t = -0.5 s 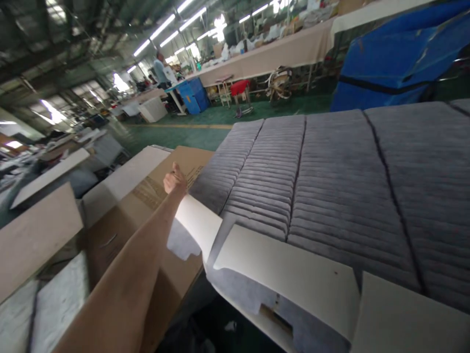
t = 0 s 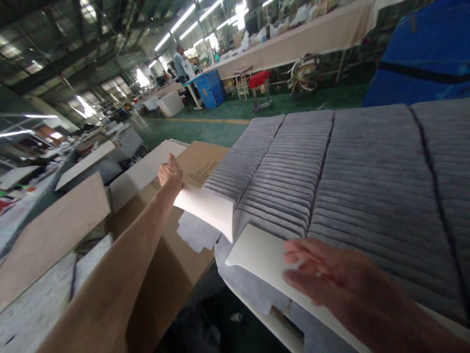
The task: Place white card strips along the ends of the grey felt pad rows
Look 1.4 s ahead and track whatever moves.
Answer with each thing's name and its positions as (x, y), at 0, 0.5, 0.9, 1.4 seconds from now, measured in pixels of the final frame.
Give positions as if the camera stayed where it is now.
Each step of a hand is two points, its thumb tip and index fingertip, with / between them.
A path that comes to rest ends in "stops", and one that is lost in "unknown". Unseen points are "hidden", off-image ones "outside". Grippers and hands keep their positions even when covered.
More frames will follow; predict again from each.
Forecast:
white card strip: (205, 224) (190, 240) (201, 238) (205, 221)
right hand: (288, 266)/(288, 252) (215, 261)/(217, 277) (222, 249)/(223, 258) (235, 231)/(233, 242)

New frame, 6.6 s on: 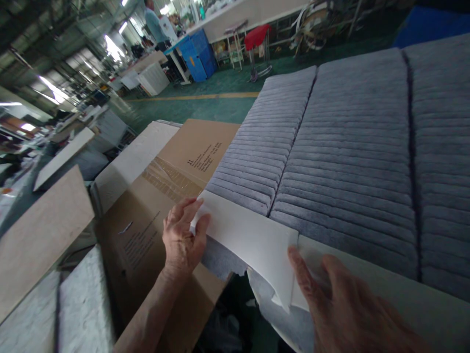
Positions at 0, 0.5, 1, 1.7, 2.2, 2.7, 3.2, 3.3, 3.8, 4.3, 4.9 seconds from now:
left hand: (206, 215)/(204, 203) (236, 254)/(227, 220) (240, 255)/(226, 220) (243, 254)/(228, 220) (243, 255)/(229, 220) (238, 256)/(232, 220) (244, 256)/(228, 220) (244, 258)/(228, 220) (214, 229)/(207, 210) (197, 205)/(197, 200) (200, 206)/(198, 202)
right hand: (323, 293)/(296, 253) (332, 295)/(301, 253) (332, 294)/(302, 252) (329, 310)/(331, 271) (334, 309)/(338, 275) (355, 311)/(343, 280) (356, 304)/(343, 279) (349, 306)/(327, 280) (295, 292)/(295, 257) (292, 295)/(291, 257) (294, 294)/(297, 257)

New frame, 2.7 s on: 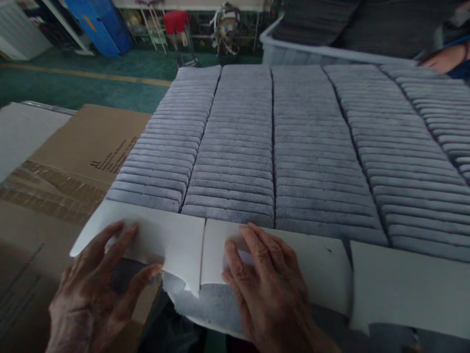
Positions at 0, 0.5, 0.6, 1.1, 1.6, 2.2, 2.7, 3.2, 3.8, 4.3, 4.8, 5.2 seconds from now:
white card strip: (145, 235) (103, 252) (95, 255) (37, 277) (74, 257) (91, 248) (98, 243) (106, 241) stops
left hand: (145, 262)/(134, 225) (153, 260)/(131, 227) (153, 261)/(131, 227) (111, 243)/(101, 223) (87, 220)/(91, 212) (94, 219)/(95, 214) (94, 220)/(94, 215) stops
right hand: (232, 268)/(228, 246) (227, 264)/(224, 247) (223, 268)/(213, 253) (187, 276)/(193, 242) (191, 278)/(194, 243) (190, 277)/(198, 241) (190, 279)/(197, 239) (192, 281)/(203, 241) (195, 278)/(204, 238) (201, 272)/(205, 243) (206, 269)/(204, 247) (204, 267)/(200, 242)

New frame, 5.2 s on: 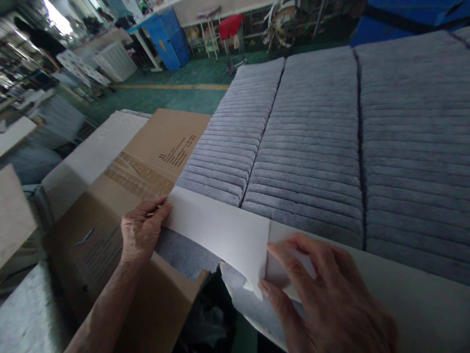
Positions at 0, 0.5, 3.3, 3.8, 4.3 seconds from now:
white card strip: (217, 227) (206, 229) hidden hidden hidden
board with rows of grey felt pads: (410, 155) (410, 155) outside outside outside
left hand: (169, 204)/(167, 198) (168, 204)/(158, 190) unknown

